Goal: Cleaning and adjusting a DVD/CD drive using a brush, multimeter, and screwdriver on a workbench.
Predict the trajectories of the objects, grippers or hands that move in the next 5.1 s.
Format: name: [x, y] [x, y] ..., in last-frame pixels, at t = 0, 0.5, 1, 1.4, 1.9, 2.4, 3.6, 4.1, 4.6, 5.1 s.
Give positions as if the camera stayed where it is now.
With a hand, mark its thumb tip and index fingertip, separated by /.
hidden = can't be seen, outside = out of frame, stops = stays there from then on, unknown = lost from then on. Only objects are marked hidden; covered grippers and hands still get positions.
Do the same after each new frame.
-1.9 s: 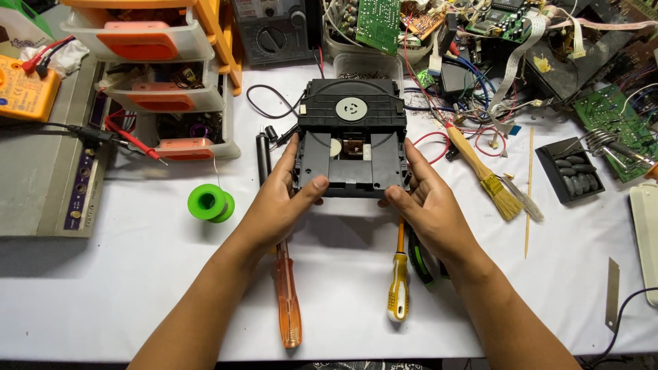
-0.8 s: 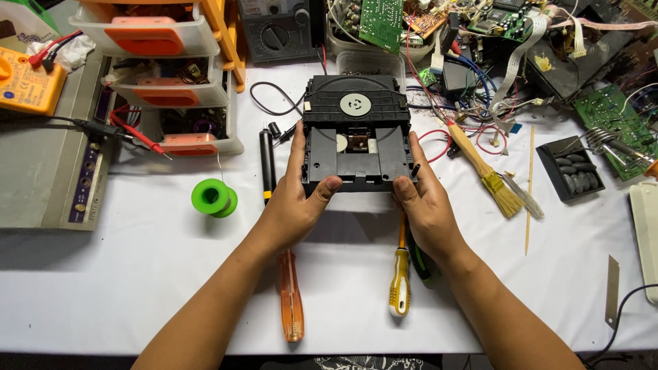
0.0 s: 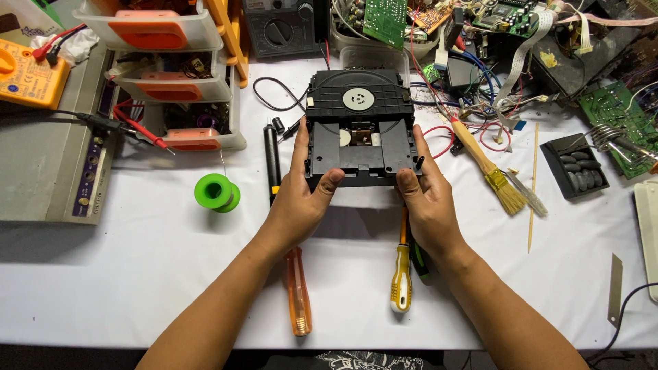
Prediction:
black DVD drive mechanism: [360, 128] [360, 128] [361, 127] [362, 116] [364, 122] [369, 121] [354, 165] [379, 191] [387, 177] [372, 172]
small beige piece of tape: [311, 102] [310, 100] [312, 103] [306, 100] [304, 112] [308, 109] [307, 117] [364, 140] [390, 118] [375, 114]
left hand: [343, 170]/[300, 117] [341, 167]/[300, 116] [332, 163]/[303, 116] [328, 183]/[297, 118] [332, 197]/[296, 120] [335, 198]/[298, 125] [249, 170]/[289, 118] [294, 170]/[297, 118] [330, 184]/[340, 166] [306, 167]/[320, 143]
right hand: [405, 169]/[419, 126] [406, 167]/[419, 125] [404, 171]/[420, 131] [405, 188]/[416, 134] [408, 190]/[413, 130] [411, 190]/[415, 134] [506, 158]/[456, 112] [465, 146]/[440, 138] [479, 135]/[454, 139] [461, 144]/[446, 126]

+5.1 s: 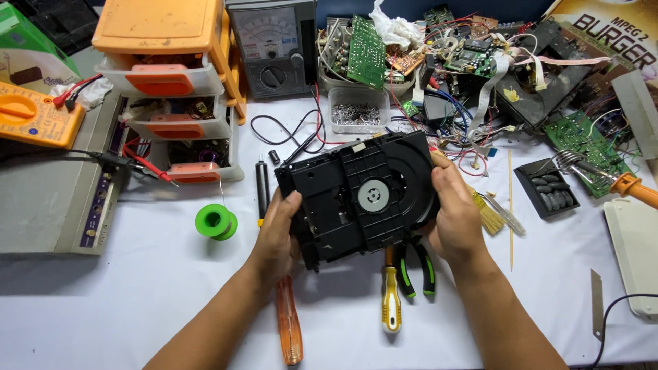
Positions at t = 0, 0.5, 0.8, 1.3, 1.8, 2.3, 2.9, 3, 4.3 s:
black DVD drive mechanism: [359, 198] [347, 201] [357, 201] [351, 204] [350, 205] [361, 199] [367, 200] [369, 202] [376, 191]
small beige piece of tape: [359, 147] [354, 149] [365, 150] [357, 152] [354, 153] [360, 151] [371, 148] [374, 150] hidden
left hand: [299, 196]/[311, 173] [311, 192]/[308, 174] [302, 202]/[310, 180] [300, 201]/[298, 176] [295, 198]/[295, 178] [310, 198]/[310, 177] [318, 216]/[309, 179] [320, 218]/[315, 183] [314, 224]/[309, 203]
right hand: [437, 171]/[423, 156] [417, 189]/[406, 160] [427, 175]/[413, 168] [427, 177]/[414, 173] [431, 179]/[416, 173] [438, 172]/[423, 167] [444, 175]/[430, 170] [442, 175]/[429, 171] [479, 182]/[469, 172]

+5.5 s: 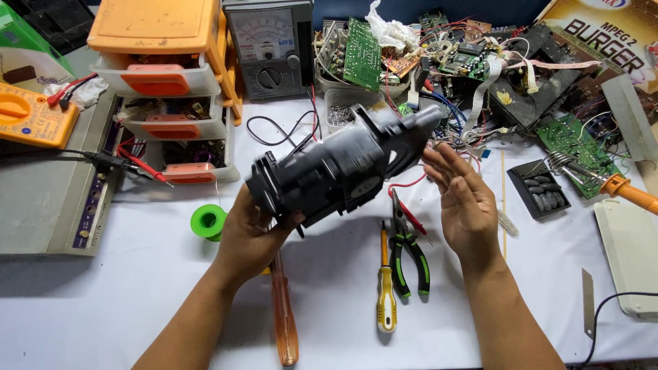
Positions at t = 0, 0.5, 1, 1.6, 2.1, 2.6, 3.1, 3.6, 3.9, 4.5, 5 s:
black DVD drive mechanism: [339, 170] [328, 170] [346, 188] [347, 200] stops
small beige piece of tape: hidden [322, 114] [341, 136] [346, 152] [356, 159] [356, 159] hidden hidden hidden hidden hidden
left hand: [300, 215]/[281, 181] [284, 192]/[273, 160] [292, 195]/[297, 172] [287, 187]/[257, 154] [274, 191]/[266, 155] [299, 211]/[305, 171] [355, 164]/[355, 152] [342, 153]/[341, 164] [346, 151]/[340, 157] [328, 174]/[337, 162] [334, 219]/[338, 210]
right hand: [457, 179]/[446, 143] [465, 181]/[441, 144] [458, 167]/[431, 157] [434, 169]/[420, 164] [472, 186]/[503, 138] [421, 288]/[415, 262] [402, 217]/[398, 204] [389, 217]/[386, 208] [389, 217]/[385, 206] [384, 219]/[381, 207] [373, 241]/[364, 235]

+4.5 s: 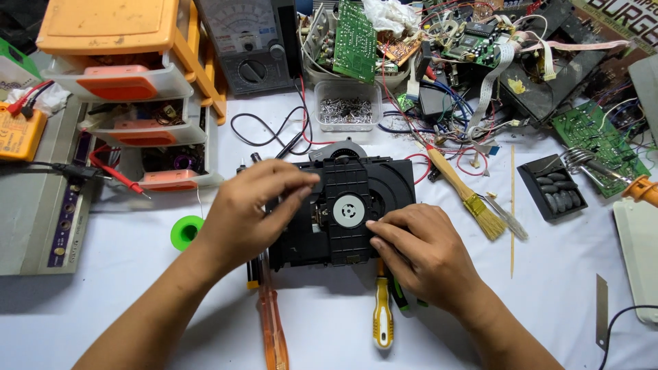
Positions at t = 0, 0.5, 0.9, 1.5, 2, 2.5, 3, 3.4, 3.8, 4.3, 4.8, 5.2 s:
left hand: [308, 192]/[317, 178] [318, 239]/[322, 229] [316, 239]/[322, 233] [334, 230]/[343, 220] [341, 228]/[361, 211] [317, 164]/[339, 152] [321, 140]/[331, 119] [324, 173]/[331, 154] [323, 173]/[327, 155] [323, 170]/[327, 152] [303, 166]/[308, 137] [218, 213]/[218, 183]
right hand: [373, 238]/[369, 225] [362, 262]/[352, 256] [352, 264]/[350, 264] [366, 244]/[356, 233] [353, 226]/[344, 222] [350, 134]/[354, 133] [351, 118]/[343, 115] [347, 159]/[348, 158] [338, 153]/[351, 155] [337, 162]/[350, 159] [353, 97]/[354, 94] [362, 108]/[338, 71]

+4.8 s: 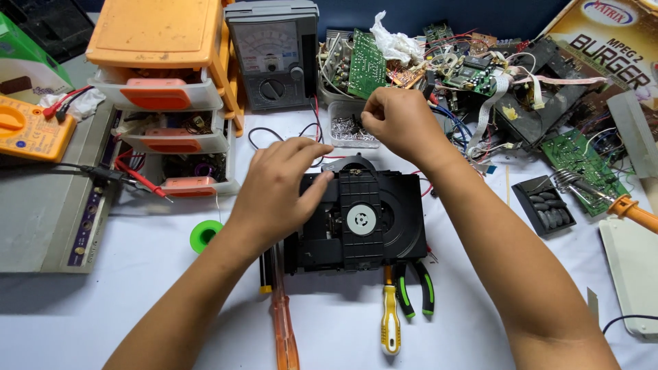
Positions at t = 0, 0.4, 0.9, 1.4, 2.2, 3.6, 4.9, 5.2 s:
translucent orange-handled screwdriver: [281, 312] [281, 312] [281, 312] [271, 315] [547, 275] [422, 232] stops
left hand: [326, 174]/[331, 149] [245, 216]/[247, 187] [230, 218]/[240, 192] [243, 224]/[246, 199] [297, 256]/[306, 249] [361, 262]/[363, 266] [365, 269]/[365, 262] [365, 261]/[362, 259]
right hand: [367, 116]/[369, 113] [380, 125]/[360, 92] [273, 329]/[263, 331] [283, 362]/[259, 363] [547, 298]/[597, 240] [426, 206]/[424, 184] stops

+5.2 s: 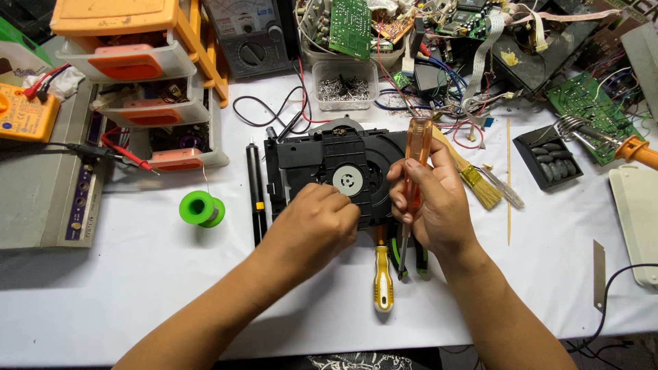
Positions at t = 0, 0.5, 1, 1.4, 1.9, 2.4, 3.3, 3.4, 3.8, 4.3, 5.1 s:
translucent orange-handled screwdriver: [412, 190] [459, 192] [442, 217] [396, 275] [398, 278] [403, 276] [378, 260] [383, 270] [369, 230] [356, 242] [378, 246]
left hand: [351, 221]/[347, 219] [342, 240]/[348, 224] [347, 230]/[342, 219] [343, 233]/[341, 221] [340, 228]/[339, 223] [341, 227]/[338, 224] [361, 238]/[369, 232] [360, 239]/[369, 236] [362, 232]/[359, 233] [364, 235]/[347, 235] [363, 233]/[370, 229]
right hand: [409, 161]/[410, 137] [486, 182]/[500, 135] [453, 240]/[485, 180] [374, 281]/[411, 256] [362, 271]/[398, 254] [355, 268]/[392, 267] [433, 332]/[437, 221] [449, 364]/[430, 258] [355, 239]/[397, 184] [357, 265]/[378, 198] [370, 282]/[391, 220]

